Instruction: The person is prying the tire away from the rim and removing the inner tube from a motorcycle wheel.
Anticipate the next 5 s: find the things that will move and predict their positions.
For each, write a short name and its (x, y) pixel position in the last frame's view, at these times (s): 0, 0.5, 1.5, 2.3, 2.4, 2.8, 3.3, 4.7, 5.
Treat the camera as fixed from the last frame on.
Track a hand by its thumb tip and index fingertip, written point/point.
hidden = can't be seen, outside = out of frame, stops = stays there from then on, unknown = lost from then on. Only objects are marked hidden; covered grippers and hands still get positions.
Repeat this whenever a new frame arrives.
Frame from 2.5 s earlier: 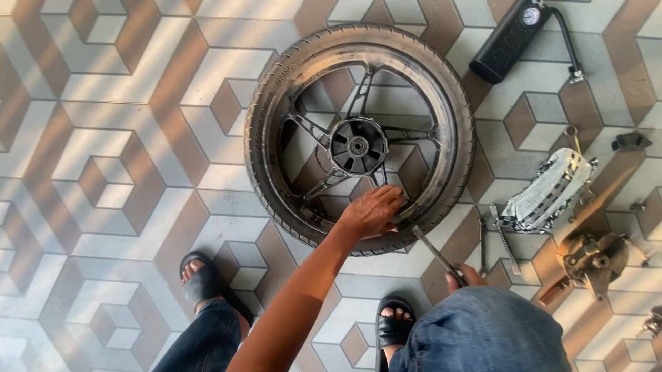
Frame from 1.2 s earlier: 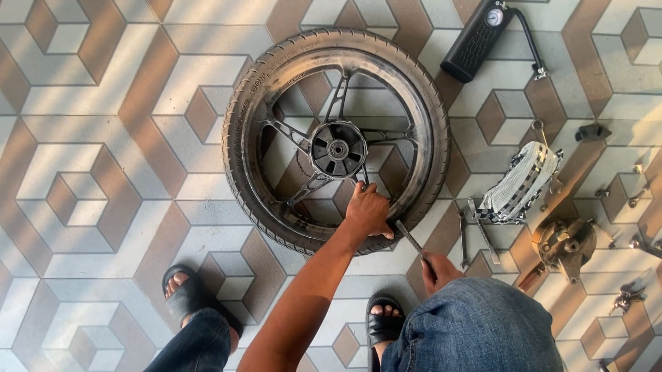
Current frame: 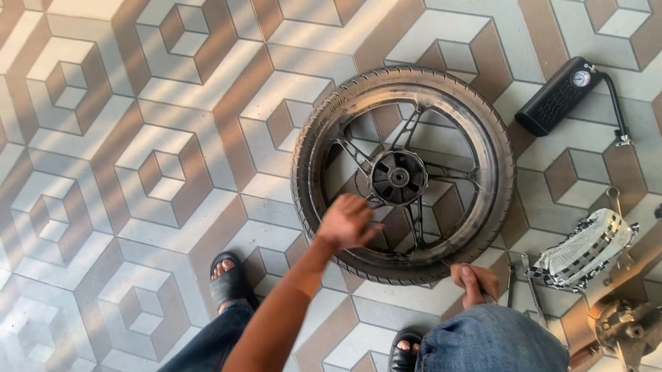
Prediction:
motorcycle wheel with tire: (401, 176) (401, 178) (413, 196) (406, 221) (404, 225) (413, 224) (410, 219) (375, 209) (382, 207)
steel tire lever: (465, 281) (463, 279) (460, 275) (510, 265) (511, 270) (516, 273) (496, 275) (437, 238) (449, 239)
left hand: (382, 229)/(372, 222) (358, 228)/(343, 214) (343, 207)/(332, 195) (330, 219)/(328, 209) (334, 215)/(335, 202) (338, 215)/(331, 202) (393, 114)/(378, 97) (406, 93)/(392, 89) (408, 87)/(393, 87)
right hand: (463, 271)/(467, 292) (453, 264)/(456, 283) (455, 261)/(459, 280) (494, 255)/(509, 274) (494, 258)/(507, 277) (497, 265)/(510, 283) (480, 264)/(494, 282) (423, 215)/(429, 238) (413, 217)/(424, 236)

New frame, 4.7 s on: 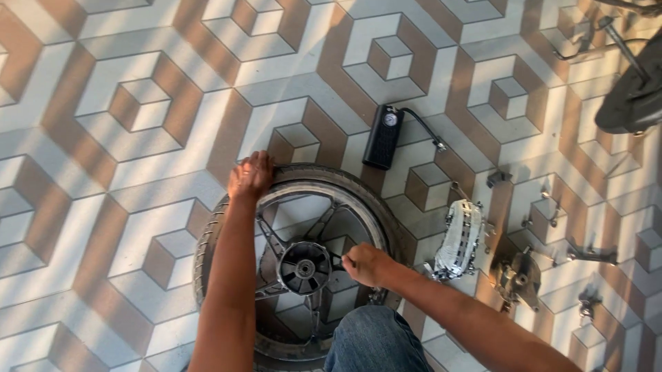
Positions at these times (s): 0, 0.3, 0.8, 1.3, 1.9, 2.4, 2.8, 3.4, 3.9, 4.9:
motorcycle wheel with tire: (303, 269) (307, 265) (328, 254) (315, 243) (302, 227) (298, 218) (299, 226) (294, 240) (294, 249) (297, 271)
steel tire lever: (364, 267) (373, 263) hidden hidden hidden (340, 242) (328, 255) (311, 274) (309, 296) (313, 308)
left hand: (275, 160)/(263, 161) (274, 156)/(261, 161) (210, 251)/(214, 256) (200, 246)/(198, 244) (211, 293)/(211, 300) (228, 278)/(200, 280) (236, 253)/(206, 260) (317, 255)/(318, 263) (307, 286)/(306, 290) (315, 292)/(311, 297)
right hand: (343, 254)/(358, 271) (336, 261)/(353, 272) (344, 262)/(336, 225) (324, 260)/(325, 218) (306, 241)/(320, 205) (302, 233)/(324, 206) (324, 221)/(329, 205) (331, 237)/(330, 222) (390, 196)/(392, 196) (376, 194)/(378, 201)

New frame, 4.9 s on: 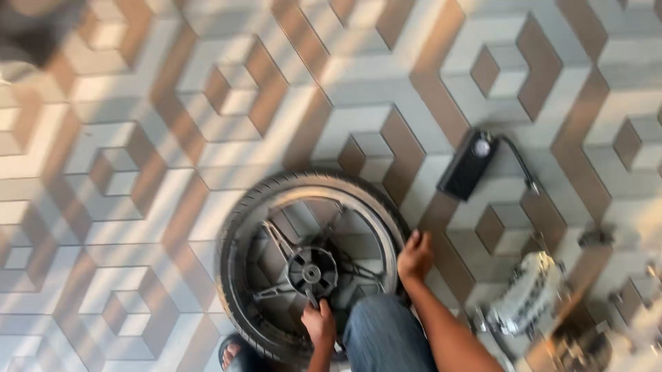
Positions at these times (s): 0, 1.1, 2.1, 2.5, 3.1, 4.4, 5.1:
motorcycle wheel with tire: (311, 272) (318, 239) (314, 243) (314, 236) (315, 237) (319, 241) (315, 230)
steel tire lever: (317, 308) (332, 290) (329, 295) (329, 289) (331, 288) (335, 293) (334, 279)
steel tire lever: (496, 339) (487, 331) (402, 344) (403, 336) (368, 267) (429, 315) (379, 284)
left hand: (322, 295)/(320, 296) (333, 275)/(330, 282) (328, 282)/(328, 286) (328, 279)/(329, 282) (328, 275)/(330, 282) (333, 279)/(331, 279) (332, 268)/(333, 270)
right hand: (418, 230)/(419, 235) (487, 351)/(499, 351) outside/(412, 367) (400, 339)/(407, 339) (356, 231)/(373, 239) (442, 329)/(437, 315) (360, 280)/(373, 285)

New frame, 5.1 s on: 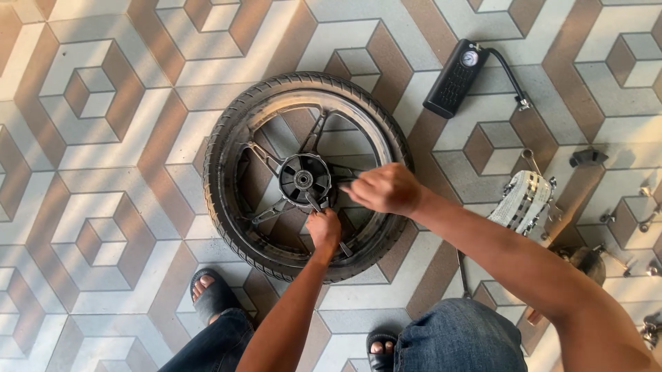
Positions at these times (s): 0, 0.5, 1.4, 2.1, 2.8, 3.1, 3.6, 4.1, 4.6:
steel tire lever: (328, 224) (334, 228) (300, 228) (299, 234) (301, 230) (301, 225) (303, 224) (301, 220) (304, 218)
steel tire lever: (370, 193) (380, 166) (416, 257) (407, 259) (385, 243) (338, 216) (406, 197) (434, 214) (430, 213)
left hand: (325, 214)/(326, 216) (331, 218)/(333, 222) (310, 215)/(301, 219) (316, 221)/(303, 224) (308, 222)/(305, 217) stops
right hand: (352, 186)/(365, 192) (381, 114)/(395, 124) (435, 276)/(427, 256) (418, 282)/(419, 272) (382, 240)/(385, 236) (326, 208)/(336, 214) (412, 149)/(430, 158) (450, 227)/(448, 218) (443, 220)/(436, 212)

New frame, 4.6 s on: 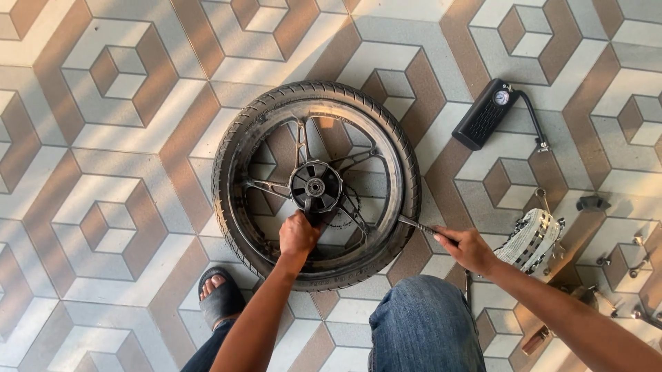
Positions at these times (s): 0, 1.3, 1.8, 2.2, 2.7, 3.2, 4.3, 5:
motorcycle wheel with tire: (317, 186) (318, 174) (326, 179) (333, 173) (335, 171) (340, 167) (333, 166) (331, 194)
steel tire lever: (305, 222) (297, 220) (288, 218) (291, 202) (295, 193) (294, 195) (282, 212) (282, 212)
steel tire lever: (427, 229) (418, 211) (432, 268) (426, 261) (423, 252) (366, 181) (464, 281) (414, 281)
left hand: (308, 225)/(303, 222) (311, 219)/(301, 211) (295, 216)/(293, 211) (292, 204)/(292, 197) (301, 202)/(295, 192) (303, 197)/(299, 192) (426, 231)/(403, 193) (393, 276)/(376, 243)
right hand: (439, 237)/(433, 229) (426, 233)/(430, 236) (446, 302)/(448, 283) (437, 285)/(433, 270) (437, 276)/(426, 262) (352, 175)/(361, 176) (460, 303)/(466, 295) (424, 305)/(422, 291)

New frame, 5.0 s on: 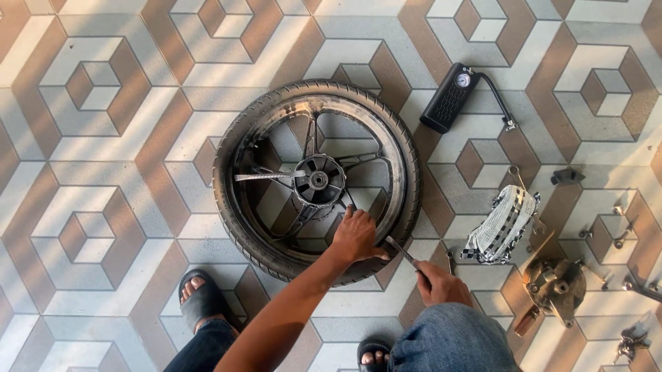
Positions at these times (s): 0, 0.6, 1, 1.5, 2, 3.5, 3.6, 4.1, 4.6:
motorcycle wheel with tire: (318, 181) (322, 169) (321, 166) (299, 139) (299, 144) (299, 157) (302, 154) (303, 162) (298, 168)
steel tire lever: (408, 257) (377, 197) (401, 216) (403, 223) (390, 209) (380, 228) (361, 202) (376, 229) (401, 228)
left hand: (386, 256)/(367, 225) (394, 260)/(377, 214) (358, 266)/(361, 219) (377, 222)/(353, 195) (378, 219)/(350, 196) (370, 234)/(353, 205) (380, 244)/(361, 205) (333, 273)/(338, 221) (376, 236)/(348, 216)
right hand: (419, 279)/(416, 266) (366, 180)/(381, 183) (411, 181)/(427, 185) (412, 238)/(412, 227) (393, 218)/(401, 218) (384, 228)/(388, 219) (355, 191)/(366, 191) (385, 221)/(390, 205) (411, 241)/(415, 249)

